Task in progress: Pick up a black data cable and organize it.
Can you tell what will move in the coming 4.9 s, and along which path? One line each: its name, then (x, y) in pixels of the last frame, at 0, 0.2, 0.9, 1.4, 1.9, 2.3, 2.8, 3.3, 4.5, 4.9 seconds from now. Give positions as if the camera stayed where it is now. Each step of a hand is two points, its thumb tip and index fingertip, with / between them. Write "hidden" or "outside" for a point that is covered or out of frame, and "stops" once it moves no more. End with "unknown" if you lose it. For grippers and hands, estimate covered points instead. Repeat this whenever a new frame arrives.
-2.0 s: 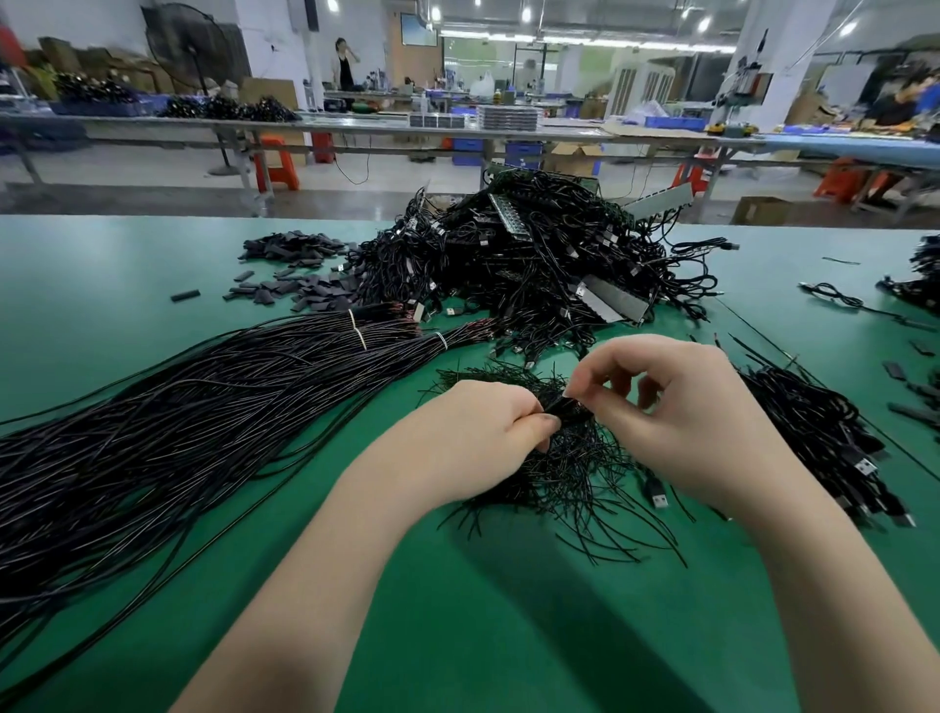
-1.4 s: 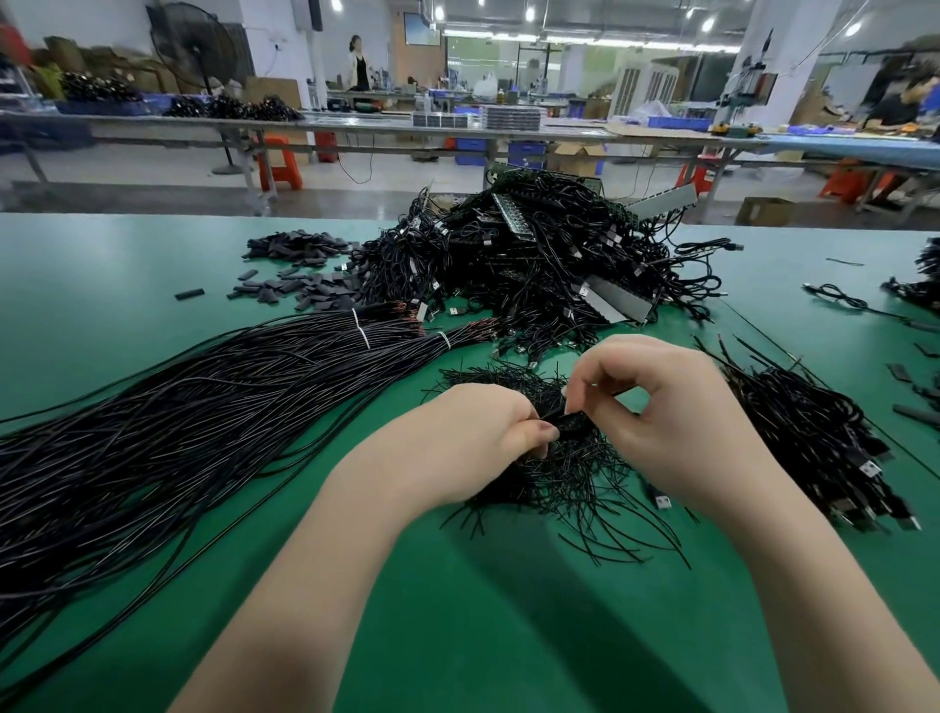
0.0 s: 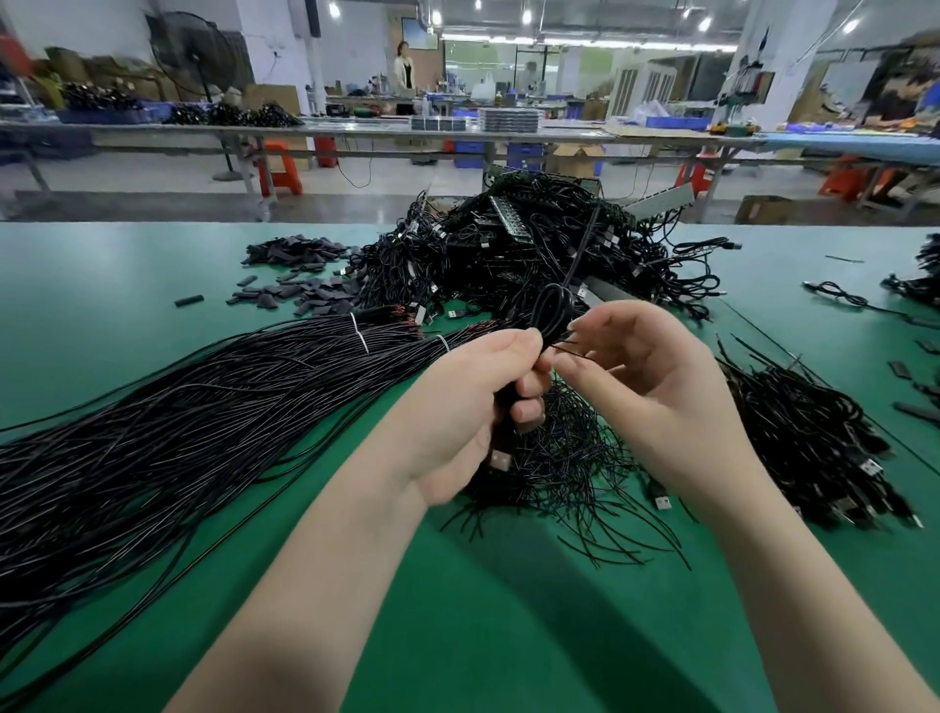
coiled black USB cable: (535, 357) (542, 361) (549, 363) (551, 356) (546, 377) (542, 382) (531, 380) (531, 383) (535, 377) (544, 370)
black twist tie: (566, 345) (577, 358) (564, 346) (566, 350) (561, 358) (557, 369) (540, 369) (546, 369) (550, 368) (562, 359)
left hand: (539, 337)/(550, 368) (551, 344)/(553, 375) (552, 331)/(566, 362) (569, 338)/(571, 367) (550, 349)/(578, 368) (571, 354)/(577, 376) (538, 338)/(558, 371) (554, 354)/(574, 366) (553, 368)/(566, 369) (561, 363)/(581, 355)
right hand: (553, 356)/(571, 332) (561, 353)/(559, 338) (593, 336)/(586, 348) (568, 346)/(566, 349) (570, 351)/(572, 359) (555, 368)/(553, 365) (549, 367)/(548, 366) (567, 355)/(562, 364) (563, 358)/(565, 370) (575, 354)/(570, 368)

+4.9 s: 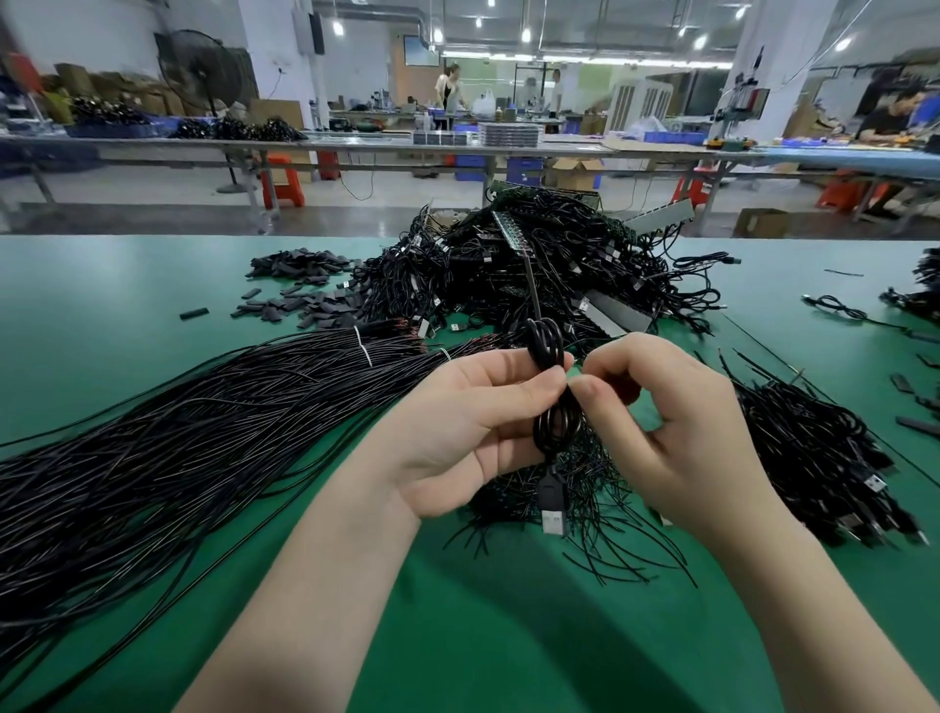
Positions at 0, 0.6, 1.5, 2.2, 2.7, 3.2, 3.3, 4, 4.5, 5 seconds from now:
coiled black USB cable: (552, 388) (563, 381) (556, 373) (545, 381) (543, 381) (543, 377) (543, 378) (530, 372) (542, 369) (554, 386)
left hand: (570, 381)/(589, 373) (575, 381)/(589, 354) (569, 379)/(580, 339) (564, 379)/(561, 356) (560, 381)/(559, 355) (557, 380)/(555, 351) (558, 379)/(555, 351) (551, 375)/(551, 355) (558, 367)/(574, 351) (579, 378)/(598, 366)
right hand: (582, 372)/(577, 385) (579, 362)/(578, 395) (571, 372)/(568, 375) (586, 373)/(585, 371) (580, 371)/(579, 376) (576, 371)/(579, 375) (574, 371)/(577, 375) (567, 379)/(565, 360) (569, 375)/(563, 360) (571, 375)/(567, 386)

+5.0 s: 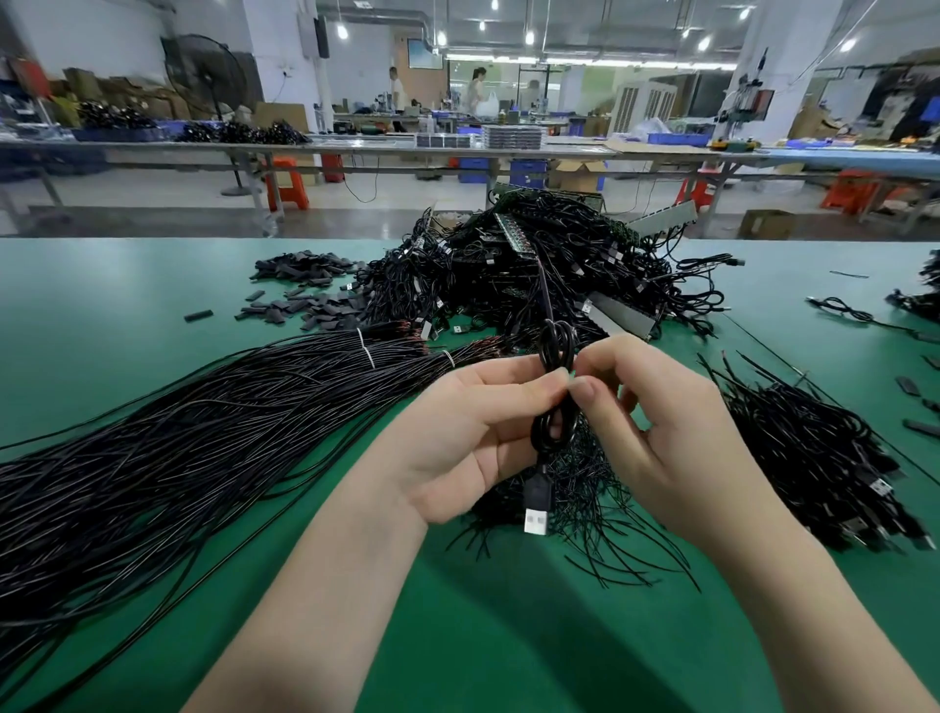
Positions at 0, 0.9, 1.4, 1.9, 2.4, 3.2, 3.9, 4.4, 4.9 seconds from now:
coiled black USB cable: (555, 388) (563, 390) (606, 424) (573, 387) (596, 377) (586, 368) (564, 352) (575, 371) (554, 367)
black twist tie: (571, 376) (582, 374) (607, 404) (584, 378) (602, 370) (589, 381) (568, 365) (581, 376) (560, 363)
left hand: (580, 379)/(599, 368) (580, 389)/(597, 357) (574, 382)/(619, 405) (575, 394)/(590, 370) (557, 374)/(592, 399) (575, 377)/(587, 343) (559, 373)/(564, 333) (575, 392)/(579, 356) (552, 376)/(554, 351)
right hand: (572, 377)/(568, 387) (584, 372)/(627, 421) (587, 395)/(632, 422) (589, 371)/(620, 412) (605, 371)/(642, 409) (591, 360)/(602, 408) (611, 326)/(600, 399) (590, 365)/(605, 417) (571, 360)/(567, 381)

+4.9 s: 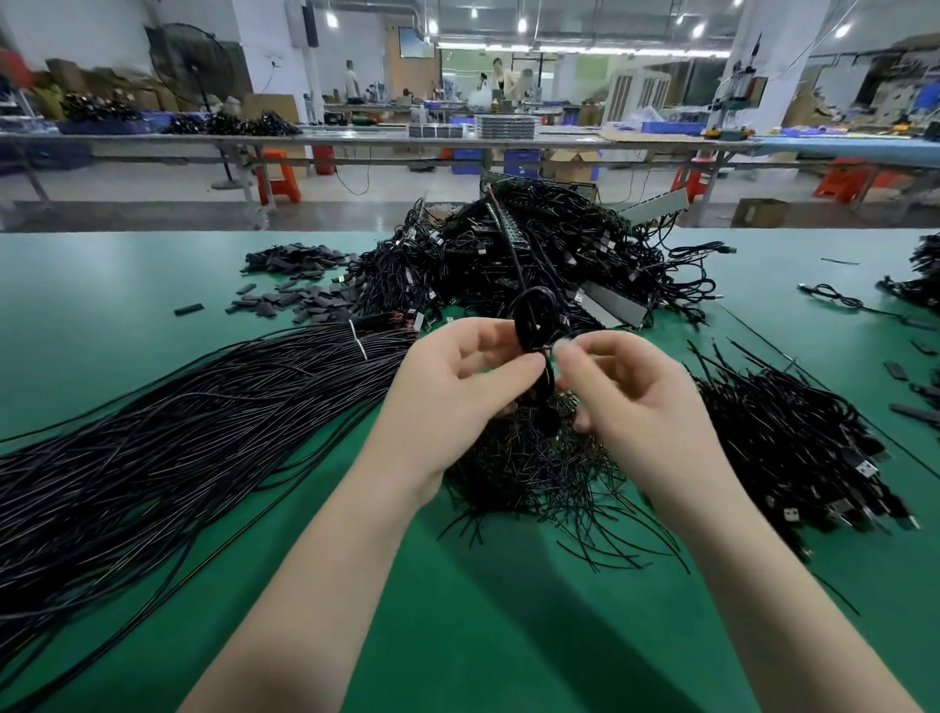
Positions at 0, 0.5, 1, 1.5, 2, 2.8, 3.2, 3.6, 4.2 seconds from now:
coiled black USB cable: (542, 353) (570, 368) (807, 346) (827, 416) stops
black USB data cable: hidden hidden hidden hidden (277, 365) (219, 407) (425, 395) (591, 326) (511, 430)
left hand: (542, 363)/(544, 338) (541, 383)/(569, 343) (426, 334)/(435, 288) (323, 418)/(313, 405) (294, 343)/(287, 346) (237, 403)/(242, 428) (446, 381)/(458, 355) (465, 343)/(451, 320) (468, 319)/(532, 338)
right hand: (560, 347)/(556, 368) (546, 358)/(530, 359) (802, 347)/(801, 337) (665, 385)/(654, 374) (524, 489)/(515, 469) (761, 278)/(745, 300) (531, 488)/(545, 386) (589, 319)/(565, 349) (497, 397)/(476, 421)

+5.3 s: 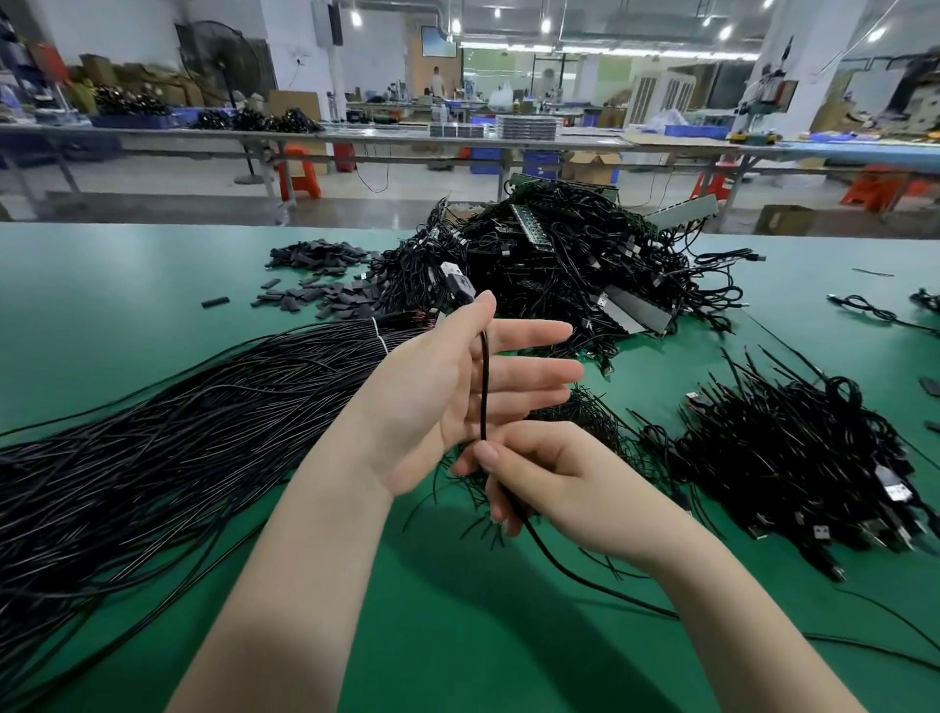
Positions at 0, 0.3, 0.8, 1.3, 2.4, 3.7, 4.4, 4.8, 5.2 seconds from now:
black USB data cable: (492, 463) (481, 432) (538, 372) (490, 377) (557, 388) (537, 379) (536, 401) (535, 394) (563, 379)
left hand: (491, 293)/(572, 337) (513, 314)/(536, 406) (544, 379)/(572, 401) (468, 265)/(571, 287) (562, 366)/(581, 437) (523, 309)/(557, 373) (524, 331)/(573, 374) (524, 335)/(563, 374) (537, 344)/(583, 373)
right hand: (477, 444)/(457, 478) (499, 443)/(561, 479) (587, 358)/(546, 395) (517, 443)/(485, 484) (597, 357)/(581, 414) (513, 388)/(531, 405) (501, 407)/(533, 428) (523, 395)/(543, 424) (560, 373)/(562, 425)

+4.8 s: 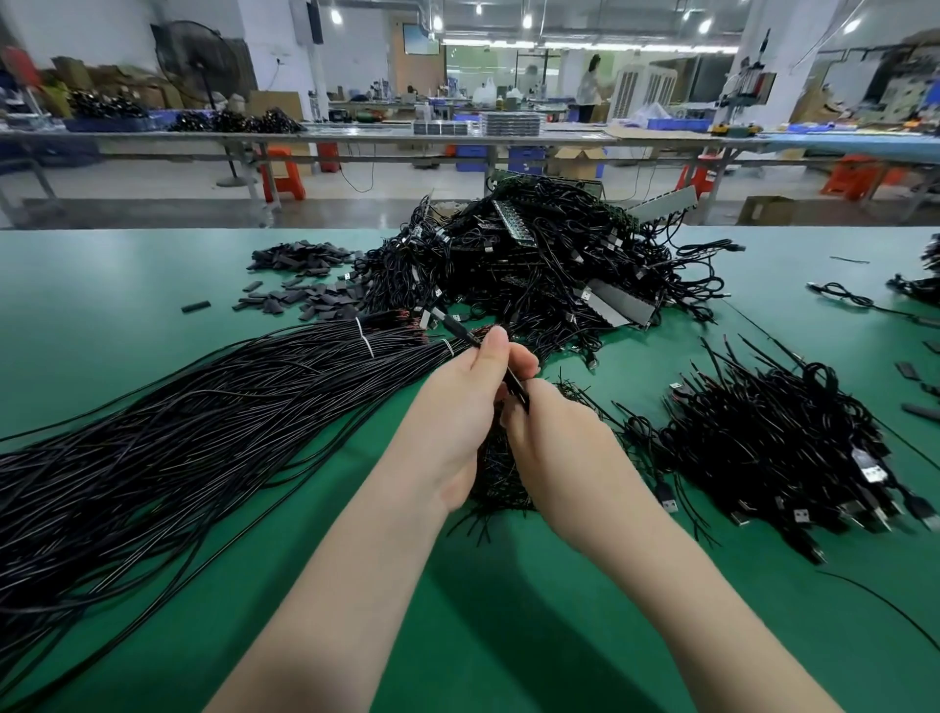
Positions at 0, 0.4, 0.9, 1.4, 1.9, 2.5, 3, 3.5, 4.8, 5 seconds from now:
black USB data cable: (514, 388) (541, 373) (559, 464) (454, 356) (392, 295) (444, 320) (564, 435) (579, 480) (553, 363) (554, 360)
black twist tie: hidden hidden hidden hidden hidden (593, 370) (589, 380) (597, 424) (563, 376) (561, 372)
left hand: (501, 330)/(540, 368) (513, 338)/(561, 366) (576, 461)/(580, 438) (470, 359)/(475, 385) (392, 287)/(418, 327) (459, 316)/(463, 360) (568, 442)/(558, 482) (586, 480)/(564, 517) (541, 349)/(541, 423) (547, 343)/(556, 400)
right hand: (503, 390)/(523, 418) (539, 367)/(541, 419) (553, 449)/(591, 485) (590, 368)/(574, 376) (542, 443)/(547, 438) (585, 370)/(582, 367) (586, 397)/(569, 393) (590, 435)/(581, 454) (544, 383)/(605, 360) (561, 377)/(563, 372)

